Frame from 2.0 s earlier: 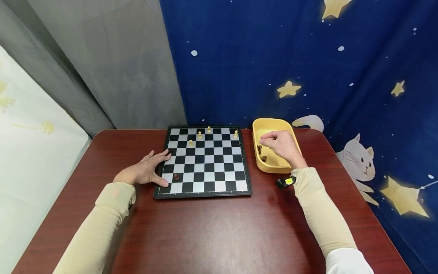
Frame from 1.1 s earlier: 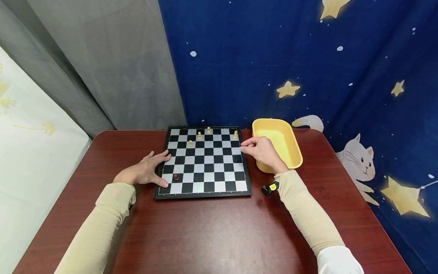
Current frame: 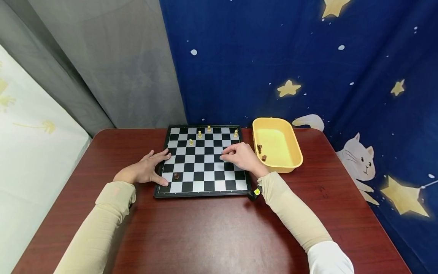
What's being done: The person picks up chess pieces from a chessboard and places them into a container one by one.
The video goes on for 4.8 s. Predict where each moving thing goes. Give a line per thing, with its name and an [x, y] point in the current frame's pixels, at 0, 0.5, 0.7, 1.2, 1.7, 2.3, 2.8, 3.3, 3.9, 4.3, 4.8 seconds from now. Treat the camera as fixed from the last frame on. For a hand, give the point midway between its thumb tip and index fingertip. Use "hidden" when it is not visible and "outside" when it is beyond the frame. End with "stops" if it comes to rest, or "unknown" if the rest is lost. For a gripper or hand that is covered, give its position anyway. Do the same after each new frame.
right hand: [217, 157] [205, 163] [200, 165] [189, 170] [181, 172] [173, 175] [171, 176] stops

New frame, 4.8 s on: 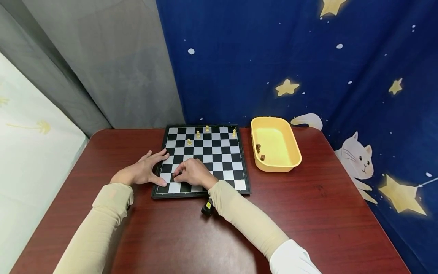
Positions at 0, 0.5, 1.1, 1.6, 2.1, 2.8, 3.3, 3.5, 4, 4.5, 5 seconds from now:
dark brown chess pawn: [174, 176] [175, 176] [176, 174] [179, 172] [187, 170] [201, 160] [210, 153] [215, 151] [228, 145] [243, 139] [254, 135]
right hand: [169, 179] [169, 178] [171, 177] [174, 175] [184, 174] [198, 163] [207, 158] [212, 156] [224, 149] [240, 144] [251, 139]

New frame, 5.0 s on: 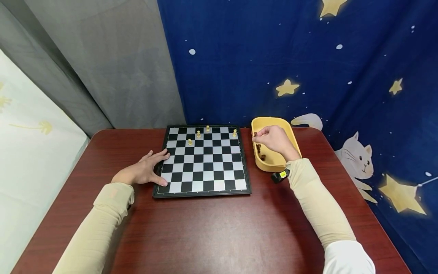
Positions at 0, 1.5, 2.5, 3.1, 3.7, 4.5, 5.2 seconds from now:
right hand: [252, 139] [265, 139] [242, 136] [229, 132] [223, 131] [229, 131] [230, 131]

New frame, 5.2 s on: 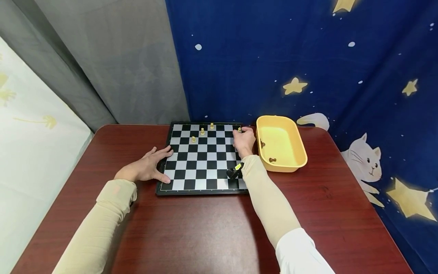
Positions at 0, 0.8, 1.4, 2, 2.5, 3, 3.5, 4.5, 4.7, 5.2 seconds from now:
tall cream chess piece: [240, 129] [239, 130] [239, 130] [239, 130] [239, 131] [237, 130] [234, 126] [240, 120] [243, 119] [250, 118]
right hand: [235, 129] [234, 132] [234, 132] [234, 132] [234, 132] [231, 131] [228, 129] [234, 124] [237, 123] [245, 122]

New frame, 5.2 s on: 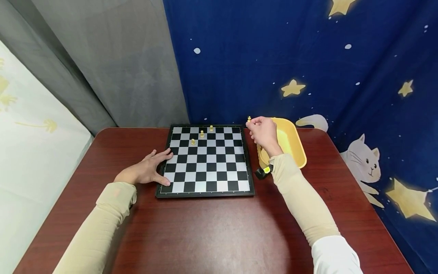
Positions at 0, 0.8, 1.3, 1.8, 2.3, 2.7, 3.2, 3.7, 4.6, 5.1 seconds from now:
tall cream chess piece: [249, 119] [267, 127] [273, 130] [273, 136] hidden hidden hidden hidden hidden hidden
right hand: [244, 124] [262, 128] [269, 132] [271, 135] [269, 134] [262, 133] [250, 131] [238, 131] [219, 133] [209, 135]

